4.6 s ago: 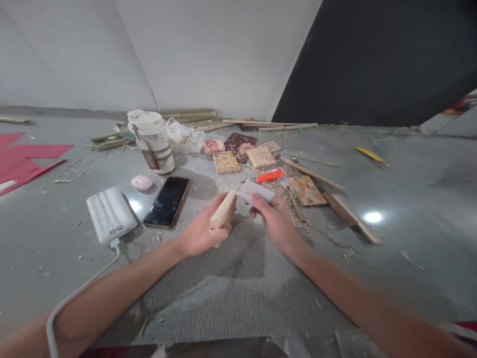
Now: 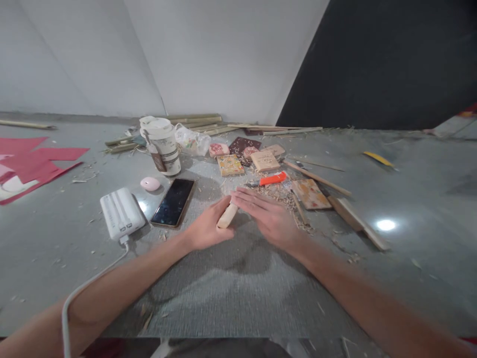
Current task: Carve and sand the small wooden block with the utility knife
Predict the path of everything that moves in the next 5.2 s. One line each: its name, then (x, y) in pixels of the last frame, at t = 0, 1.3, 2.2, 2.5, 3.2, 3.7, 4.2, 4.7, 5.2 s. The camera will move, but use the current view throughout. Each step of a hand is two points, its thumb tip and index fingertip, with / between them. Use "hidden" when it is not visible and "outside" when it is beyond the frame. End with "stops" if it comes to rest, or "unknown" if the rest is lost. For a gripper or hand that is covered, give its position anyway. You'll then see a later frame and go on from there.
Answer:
small pale wooden block: (228, 214) (231, 220) (226, 218) (228, 210) (229, 225) (230, 222) (230, 225) (229, 227) (231, 222)
white sandpaper piece: (234, 202) (232, 207) (230, 207) (235, 199) (225, 222) (225, 226) (228, 216) (227, 219) (229, 213)
left hand: (232, 230)/(239, 213) (233, 234)/(238, 221) (231, 230)/(240, 216) (231, 226)/(237, 215) (233, 235)/(246, 220) (234, 234)/(247, 215) (234, 236)/(239, 226) (233, 238)/(238, 230) (236, 234)/(241, 222)
right hand: (253, 214)/(227, 202) (251, 215)/(227, 205) (250, 216)/(229, 201) (252, 212)/(230, 199) (244, 226)/(221, 216) (243, 227)/(218, 221) (246, 221)/(224, 211) (244, 224)/(222, 215) (248, 219)/(226, 211)

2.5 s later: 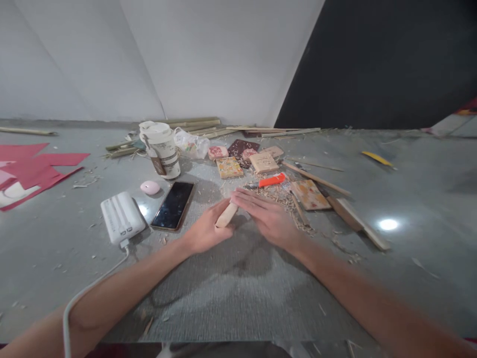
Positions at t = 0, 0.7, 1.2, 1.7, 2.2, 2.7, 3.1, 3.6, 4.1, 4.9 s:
small pale wooden block: (227, 213) (229, 228) (229, 224) (230, 227) (228, 229) (231, 225) (232, 223) (228, 229) (229, 230) (232, 224)
white sandpaper piece: (234, 201) (224, 224) (225, 228) (227, 218) (226, 221) (228, 216) (230, 212) (223, 224) (224, 233) (232, 213)
left hand: (231, 229)/(237, 218) (232, 237)/(246, 222) (234, 236)/(247, 217) (234, 238)/(238, 228) (233, 240)/(238, 232) (236, 237)/(240, 224) (236, 235)/(239, 223) (237, 236)/(249, 218) (235, 239)/(248, 219) (238, 237)/(243, 219)
right hand: (251, 214)/(229, 202) (243, 228)/(220, 219) (242, 229)/(217, 223) (246, 223)/(223, 214) (243, 227)/(221, 218) (247, 221)/(225, 214) (250, 218)/(227, 211) (242, 230)/(220, 220) (239, 234)/(216, 227) (250, 218)/(229, 209)

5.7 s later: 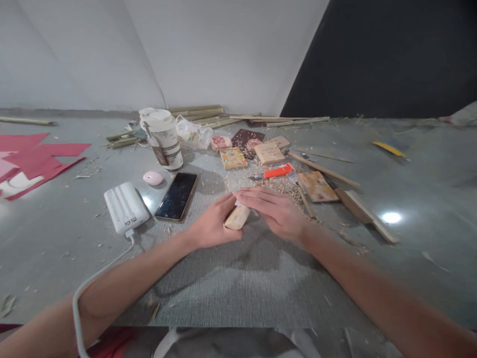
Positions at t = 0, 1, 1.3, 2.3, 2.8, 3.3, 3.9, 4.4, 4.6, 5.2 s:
white sandpaper piece: (240, 203) (241, 201) (234, 214) (239, 204) (240, 206) (247, 199) (243, 209) (244, 211) (244, 212) (242, 216)
left hand: (242, 228)/(249, 208) (243, 229)/(252, 204) (244, 230)/(253, 210) (245, 229)/(250, 206) (243, 232)/(247, 213) (247, 231)/(252, 208) (247, 234)/(255, 203) (247, 235)/(255, 207) (245, 235)/(255, 207) (244, 235)/(256, 201)
right hand: (258, 206)/(235, 198) (257, 206)/(236, 198) (251, 219)/(229, 209) (256, 209)/(235, 202) (256, 211)/(234, 204) (262, 204)/(241, 197) (258, 211)/(238, 210) (257, 212)/(239, 211) (258, 215)/(238, 214) (255, 217)/(238, 217)

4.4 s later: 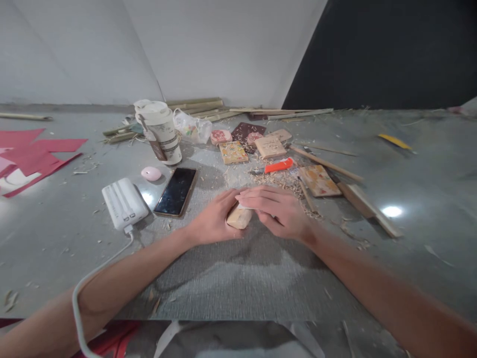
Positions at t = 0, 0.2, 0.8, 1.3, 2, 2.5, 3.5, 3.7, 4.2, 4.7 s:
white sandpaper piece: (244, 207) (244, 207) (242, 211) (245, 210) (245, 209) (247, 211) (248, 212) (247, 211) (246, 216) (244, 217)
left hand: (247, 230)/(255, 202) (246, 231)/(256, 202) (244, 231)/(257, 196) (248, 231)/(257, 196) (247, 232)/(257, 198) (248, 232)/(257, 199) (244, 231)/(254, 202) (243, 232)/(254, 201) (244, 232)/(252, 190) (244, 232)/(253, 189)
right hand: (258, 207)/(239, 207) (258, 210)/(238, 210) (255, 213)/(238, 212) (256, 210)/(239, 211) (255, 212)/(238, 212) (255, 212)/(238, 213) (253, 212)/(241, 214) (253, 213)/(241, 214) (253, 215)/(240, 217) (253, 216)/(239, 219)

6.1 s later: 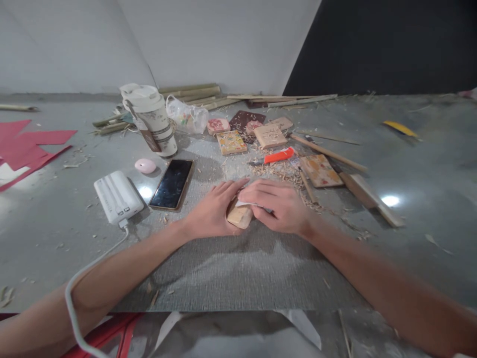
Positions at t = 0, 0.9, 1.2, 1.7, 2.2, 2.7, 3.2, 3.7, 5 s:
small pale wooden block: (240, 215) (241, 217) (240, 218) (240, 218) (240, 218) (240, 218) (240, 218) (240, 215) (233, 208)
white sandpaper piece: (247, 204) (246, 203) (246, 205) (248, 205) (248, 205) (248, 206) (247, 206) (248, 202) (239, 198)
left hand: (241, 224)/(254, 182) (241, 226)/(256, 191) (241, 227)/(253, 193) (241, 226)/(251, 198) (244, 229)/(253, 195) (244, 230)/(251, 195) (246, 231)/(252, 195) (248, 231)/(253, 189) (237, 218)/(247, 177)

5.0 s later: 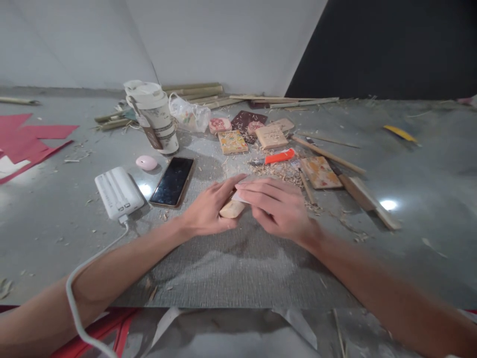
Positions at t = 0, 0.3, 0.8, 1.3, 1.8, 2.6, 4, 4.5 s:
small pale wooden block: (233, 207) (230, 202) (229, 194) (227, 196) (229, 199) (228, 190) stops
white sandpaper piece: (240, 197) (241, 193) (244, 182) (239, 186) (236, 191) (243, 177) (239, 183) (239, 183)
left hand: (236, 217)/(248, 177) (235, 210)/(246, 174) (235, 207)/(248, 178) (234, 207)/(249, 180) (236, 209)/(249, 189) (235, 203)/(247, 179) (236, 205)/(249, 182) (236, 204)/(248, 184)
right hand: (255, 204)/(232, 199) (256, 201)/(234, 194) (257, 191)/(236, 183) (254, 195)/(233, 184) (250, 199)/(230, 191) (257, 186)/(236, 175) (255, 191)/(233, 182) (256, 191)/(234, 184)

